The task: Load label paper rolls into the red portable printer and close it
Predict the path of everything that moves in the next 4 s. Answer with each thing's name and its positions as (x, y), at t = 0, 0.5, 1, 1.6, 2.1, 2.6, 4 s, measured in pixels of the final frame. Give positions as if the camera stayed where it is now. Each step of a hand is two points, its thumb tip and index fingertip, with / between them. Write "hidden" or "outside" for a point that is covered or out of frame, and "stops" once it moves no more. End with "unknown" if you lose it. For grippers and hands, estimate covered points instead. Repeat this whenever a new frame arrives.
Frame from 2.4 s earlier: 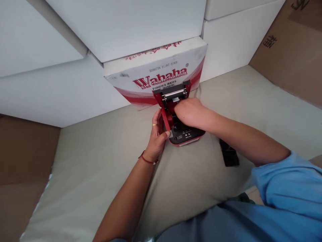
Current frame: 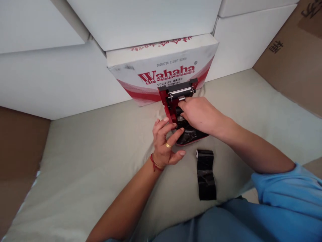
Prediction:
black label paper roll: hidden (180, 114) (183, 117) (188, 129) (187, 131) (187, 131) hidden
left hand: (184, 154)/(183, 131) (185, 154)/(184, 133) (190, 156)/(191, 140) (188, 149)/(191, 137) (180, 147)/(179, 127) (171, 135)/(168, 117) (173, 132)/(161, 109)

